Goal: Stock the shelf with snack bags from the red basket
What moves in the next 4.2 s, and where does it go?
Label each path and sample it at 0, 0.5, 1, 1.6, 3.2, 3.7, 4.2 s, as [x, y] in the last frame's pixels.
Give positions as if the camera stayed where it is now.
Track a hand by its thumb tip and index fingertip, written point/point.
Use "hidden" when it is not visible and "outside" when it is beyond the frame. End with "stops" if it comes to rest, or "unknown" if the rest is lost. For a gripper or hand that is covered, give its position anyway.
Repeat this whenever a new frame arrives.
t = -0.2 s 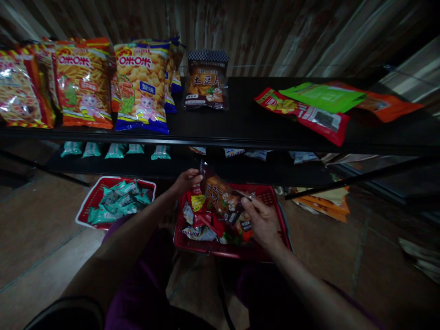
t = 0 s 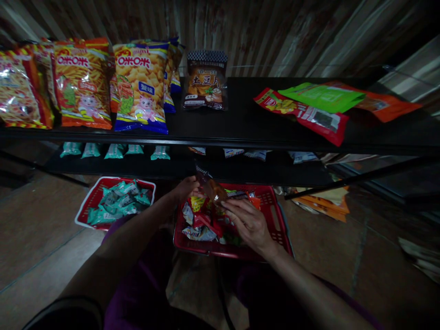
brown potato chip bag: [213, 191] [219, 193] [216, 194] [220, 203] [226, 201] [224, 196] [225, 195]
left hand: [205, 190]/[206, 188] [207, 189]/[210, 188] [202, 177]/[211, 182] [206, 182]/[212, 184] [209, 193]/[208, 191] [204, 189]/[201, 185] [207, 189]/[204, 186]
right hand: [229, 220]/[221, 212] [215, 229]/[206, 223] [205, 235]/[199, 224] [244, 188]/[243, 188] [248, 180]/[246, 183] [241, 183]/[243, 186] [242, 185]/[244, 186]

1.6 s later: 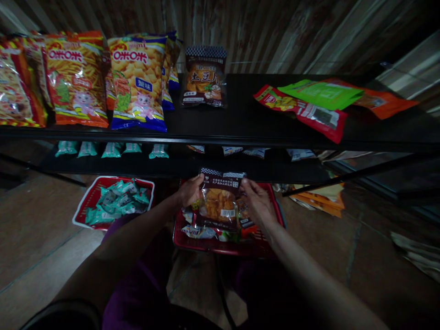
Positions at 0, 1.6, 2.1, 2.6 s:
brown potato chip bag: [219, 202] [226, 199] [223, 194] [224, 193]
left hand: [205, 181]/[212, 183] [209, 191]/[208, 189] [204, 188]/[200, 183] [207, 187]/[204, 184]
right hand: [243, 186]/[242, 186] [248, 178]/[246, 181] [241, 181]/[243, 183] [242, 183]/[244, 184]

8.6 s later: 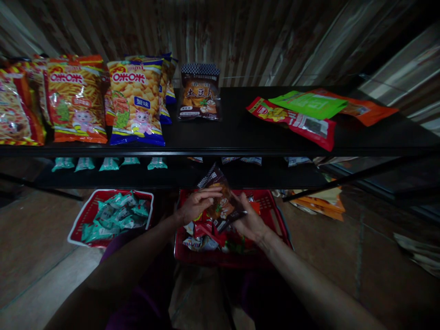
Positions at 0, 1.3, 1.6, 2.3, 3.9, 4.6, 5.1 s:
brown potato chip bag: [220, 197] [216, 191] [214, 189] [212, 190] [209, 100] [205, 114] [204, 115]
left hand: [215, 207]/[223, 203] [207, 196]/[210, 194] [205, 195]/[207, 192] unknown
right hand: [239, 201]/[222, 198] [235, 206]/[228, 194] [226, 209]/[225, 196] [224, 211]/[222, 200] [219, 107]/[224, 99] [213, 114]/[217, 115] [215, 113]/[223, 109]

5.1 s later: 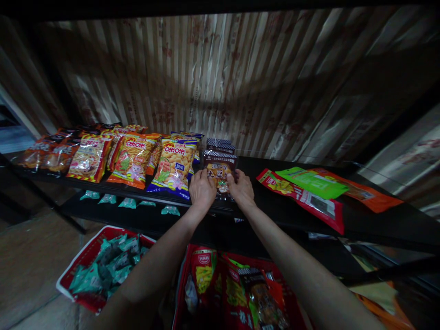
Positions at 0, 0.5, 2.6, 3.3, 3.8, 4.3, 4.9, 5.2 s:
brown potato chip bag: [264, 300] [264, 300] [264, 300] [261, 303] [265, 297] [269, 290] [251, 277] [233, 266]
left hand: [208, 184]/[206, 176] [210, 182]/[203, 171] [224, 179]/[216, 168] unknown
right hand: [230, 181]/[237, 177] [231, 172]/[241, 172] [233, 172]/[238, 170] [262, 305]/[261, 299] unknown

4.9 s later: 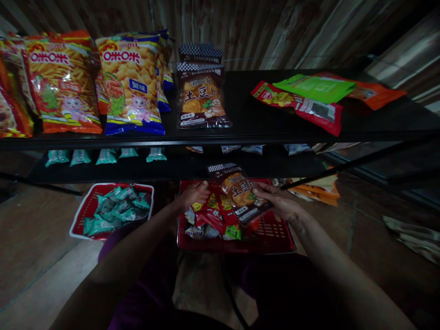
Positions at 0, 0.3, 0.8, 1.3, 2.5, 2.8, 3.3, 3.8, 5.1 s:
brown potato chip bag: [240, 192] [224, 189] [223, 192] [226, 191] [230, 196] [232, 194] [234, 191] [230, 193] [228, 180]
left hand: [207, 189]/[210, 195] [207, 186]/[208, 186] [208, 184]/[210, 187] [211, 181]/[211, 189] [212, 174]/[213, 186] [213, 178]/[215, 188] [218, 182]/[221, 187] [214, 184]/[214, 192] unknown
right hand: [253, 198]/[250, 193] [238, 198]/[235, 187] [241, 188]/[240, 188] [245, 178]/[243, 181] [249, 175]/[247, 179] [250, 173]/[248, 177] [252, 167]/[250, 169] [247, 170]/[243, 173] [244, 180]/[241, 180]

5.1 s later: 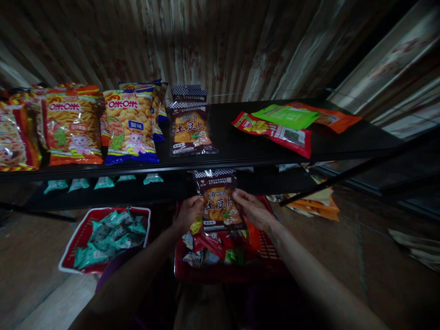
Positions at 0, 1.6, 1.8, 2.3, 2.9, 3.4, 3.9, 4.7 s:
brown potato chip bag: [219, 202] [218, 198] [217, 197] [217, 196] [215, 198] [219, 191] [218, 190] [221, 187]
right hand: [233, 202]/[231, 201] [231, 214]/[228, 202] [232, 213]/[228, 200] [232, 211]/[228, 202] [232, 214]/[230, 202] [238, 207]/[238, 201] [239, 207]/[239, 198] [244, 211]/[246, 205]

